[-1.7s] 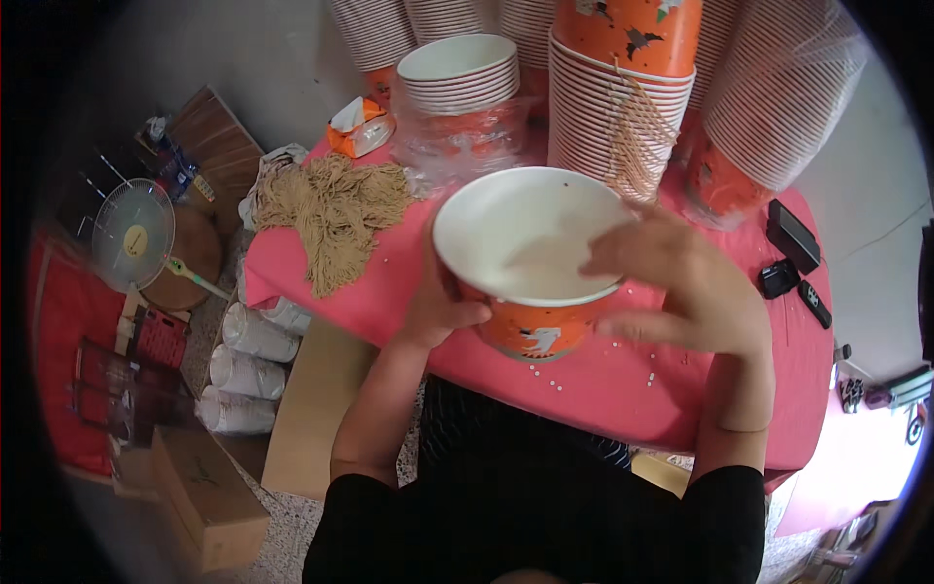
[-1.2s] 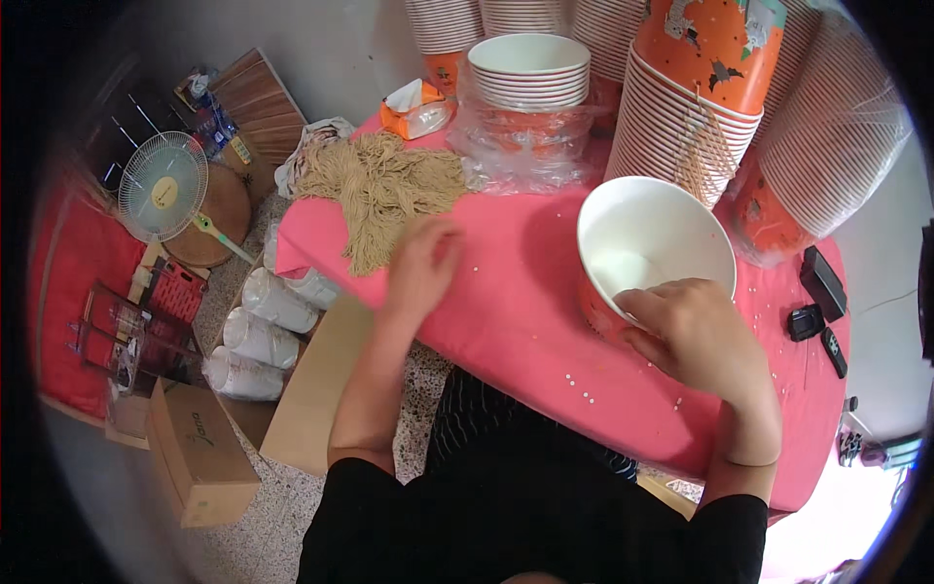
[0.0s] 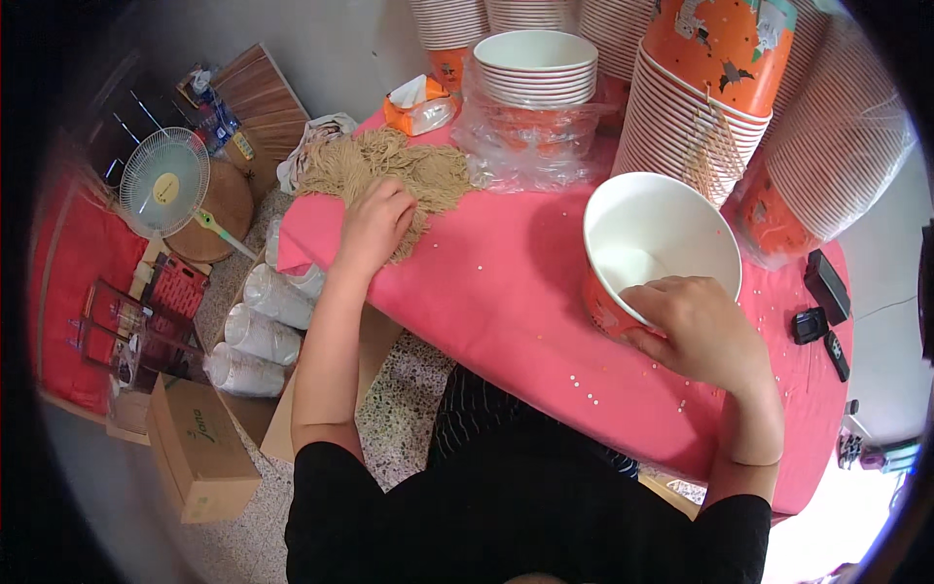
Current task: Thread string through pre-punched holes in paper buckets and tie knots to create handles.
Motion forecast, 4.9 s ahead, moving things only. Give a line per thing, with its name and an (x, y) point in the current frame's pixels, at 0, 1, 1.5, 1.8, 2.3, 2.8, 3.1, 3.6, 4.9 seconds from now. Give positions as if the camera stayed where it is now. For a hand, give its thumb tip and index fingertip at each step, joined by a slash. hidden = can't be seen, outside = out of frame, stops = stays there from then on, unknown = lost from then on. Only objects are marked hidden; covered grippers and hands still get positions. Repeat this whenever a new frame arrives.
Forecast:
orange paper bucket: (657, 255) (645, 256) (644, 254) (645, 256) (661, 274) stops
piece of tan twine: hidden (507, 273) (479, 267) (486, 266) (626, 257) (623, 295) (648, 305) (639, 310) (637, 281)
left hand: (411, 213)/(410, 207) (573, 277)/(566, 271) (584, 272)/(577, 264) (588, 269)/(584, 260) (524, 275)/(531, 264) (485, 302)/(510, 293) (549, 297)/(560, 280) (590, 263)/(598, 259) (611, 279)/(616, 281)
right hand: (640, 338)/(641, 308) (641, 285)/(638, 270) (634, 271)/(630, 255) (619, 264)/(614, 256) (798, 208)/(796, 203) (855, 223)/(853, 222) (799, 226)/(798, 199) (679, 306)/(673, 291) (659, 284)/(663, 267)

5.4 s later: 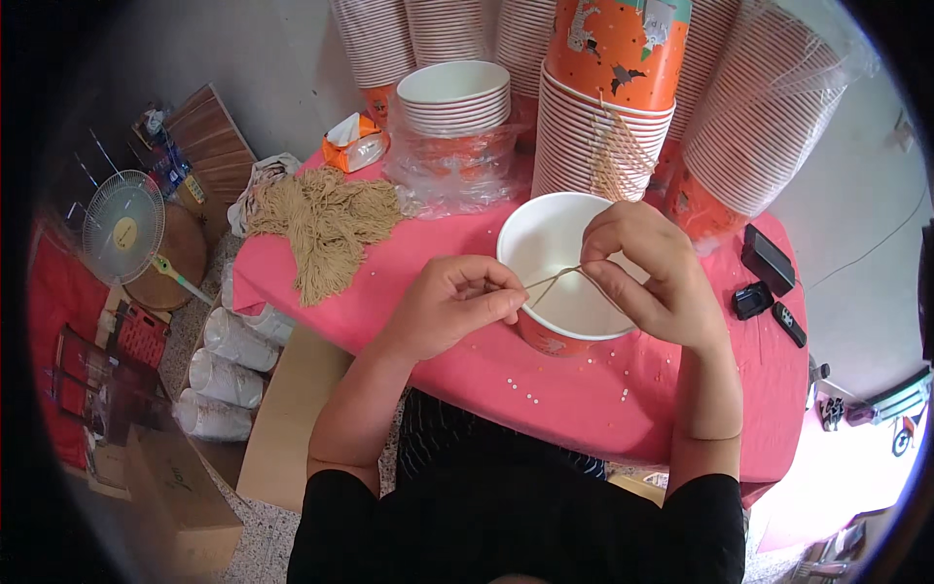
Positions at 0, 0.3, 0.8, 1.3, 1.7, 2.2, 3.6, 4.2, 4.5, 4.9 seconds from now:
piece of tan twine: (569, 272) (576, 344) (570, 360) (568, 355) (569, 353) (564, 356) (561, 357) (567, 353) stops
left hand: (520, 297)/(527, 294) (525, 304)/(537, 307) (529, 312)/(529, 304) (525, 307)/(523, 300) (512, 292)/(515, 287) (507, 286)/(515, 288) (512, 293)/(518, 283) (518, 292)/(519, 284) (525, 282)/(526, 270) (515, 271)/(524, 261)
right hand: (590, 272)/(600, 263) (560, 290)/(568, 283) (546, 303)/(552, 294) (544, 299)/(547, 301) (532, 306)/(549, 290) (536, 302)/(537, 289) (538, 297)/(545, 286) (556, 284)/(562, 271) (559, 281)/(565, 266) (548, 290)/(557, 279)

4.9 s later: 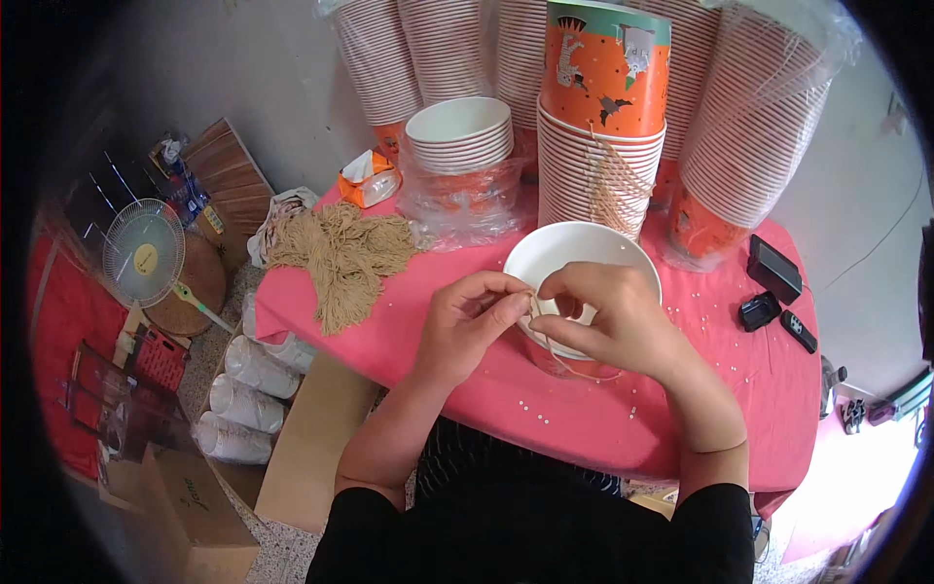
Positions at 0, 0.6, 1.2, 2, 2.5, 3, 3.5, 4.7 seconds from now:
orange paper bucket: (578, 301) (578, 301) (578, 301) (578, 301) (578, 301) (542, 299) (521, 297) (521, 297)
piece of tan twine: (568, 366) (582, 362) (632, 246) (648, 256) (642, 241) (621, 269) (583, 257) (567, 277)
left hand: (518, 298)/(526, 289) (535, 312)/(539, 302) (531, 331)/(532, 323) (538, 336)/(542, 330) (539, 366)/(548, 344) (473, 261)/(477, 247) (566, 354)/(589, 335) (511, 325)/(517, 320)
right hand: (548, 315)/(557, 304) (565, 310)/(567, 294) (674, 224)/(679, 220) (677, 234)/(686, 231) (672, 223)/(679, 221) (660, 274)/(647, 239) (625, 283)/(616, 254) (542, 330)/(539, 307)

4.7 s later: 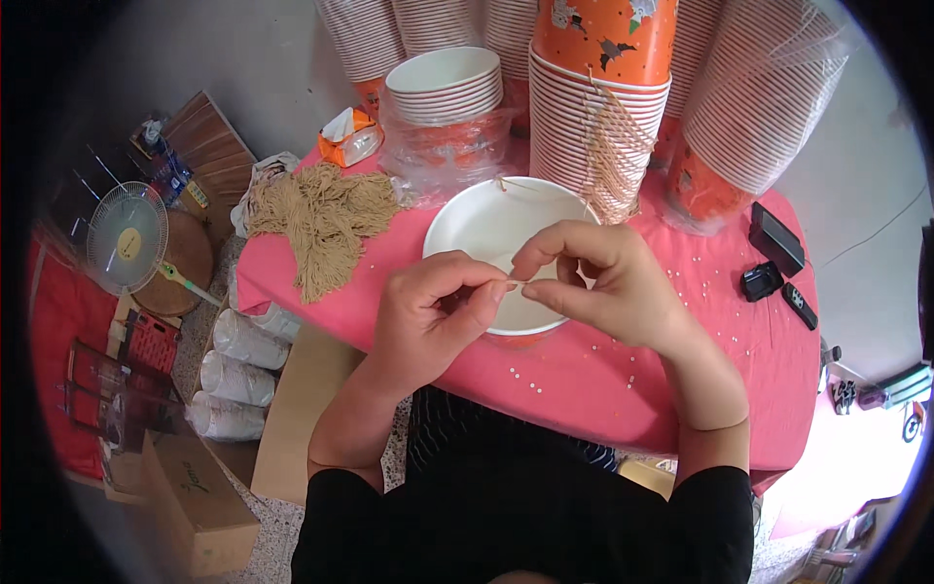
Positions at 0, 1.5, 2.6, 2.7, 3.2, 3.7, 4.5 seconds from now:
orange paper bucket: (515, 258) (562, 259) (560, 246) stops
piece of tan twine: (562, 234) (669, 257) (639, 239) (642, 238) (571, 266) (574, 242) (528, 259)
left hand: (499, 288)/(505, 282) (495, 359)/(513, 345) (530, 321)/(516, 309) (530, 316)/(520, 307) (426, 254)/(434, 251) (528, 265)/(533, 258) (506, 253)/(522, 255)
right hand: (534, 293)/(529, 268) (560, 346)/(552, 341) (542, 298)/(535, 288) (544, 299)/(537, 287) (599, 262)/(589, 253) (570, 255)/(555, 253) (547, 271)/(548, 258)

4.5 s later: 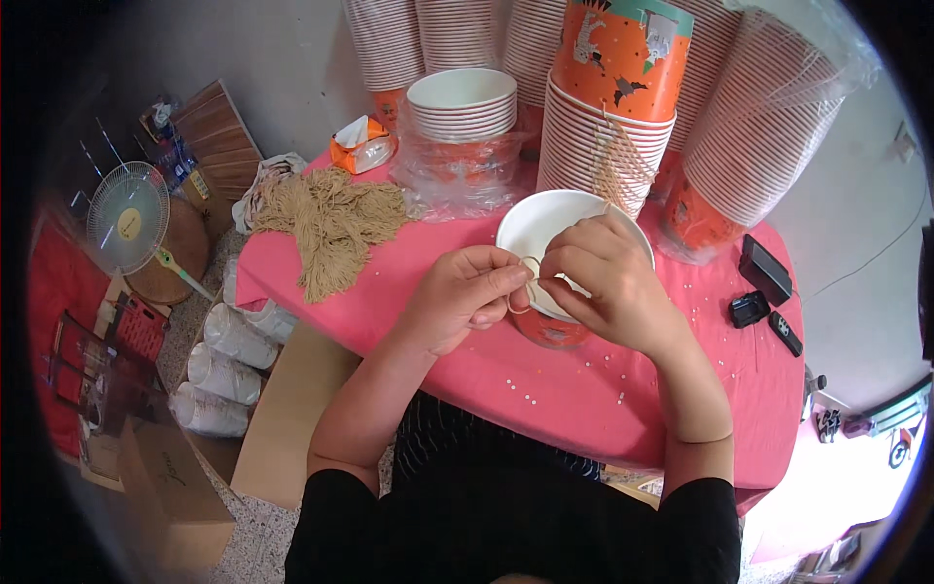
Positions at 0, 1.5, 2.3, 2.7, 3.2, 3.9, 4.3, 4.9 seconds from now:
piece of tan twine: (536, 274) (532, 291) (531, 297) (525, 297) (529, 293) (528, 289) (534, 289) (541, 288)
left hand: (515, 267)/(529, 270) (522, 305)/(526, 300) (522, 308)/(519, 295) (502, 289)/(508, 292) (502, 284)/(511, 291) (516, 297)/(520, 288) (516, 299)/(517, 289) (509, 297)/(512, 290)
right hand: (553, 287)/(555, 274) (544, 294)/(552, 286) (541, 302)/(553, 300) (532, 305)/(537, 294) (533, 301)/(532, 287) (543, 300)/(545, 290) (549, 297)/(552, 283) (560, 294)/(562, 281)

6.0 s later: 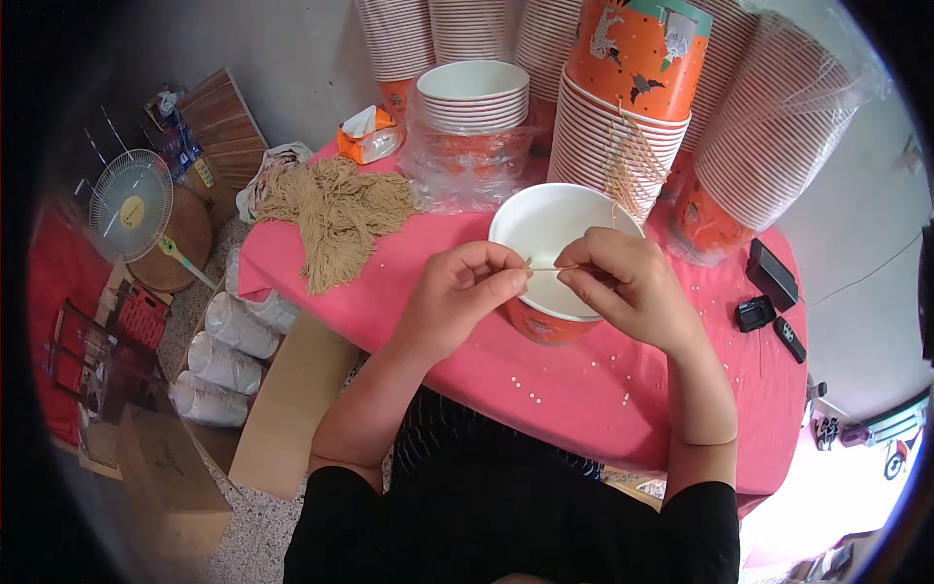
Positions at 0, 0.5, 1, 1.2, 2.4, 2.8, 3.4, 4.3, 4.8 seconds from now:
orange paper bucket: (563, 263) (567, 266) (572, 265) (574, 266) (544, 261) (510, 224) (549, 145) (647, 33) (648, 52)
piece of tan twine: (550, 269) (586, 252) (610, 226) (613, 226) (574, 248) (548, 231) (531, 17) (698, 54) (687, 93)
left hand: (517, 279)/(523, 270) (514, 293)/(510, 291) (508, 293)/(512, 279) (513, 288)/(515, 280) (470, 238)/(470, 229) (427, 219)/(429, 207) (441, 193)/(433, 174) (483, 227)/(481, 216) (491, 235)/(491, 218)
right hand: (570, 273)/(567, 263) (613, 264)/(612, 243) (646, 218)/(650, 207) (642, 218)/(649, 207) (639, 277)/(651, 252) (600, 279)/(593, 232) (650, 222)/(676, 189) outside/(725, 14) outside/(724, 55)

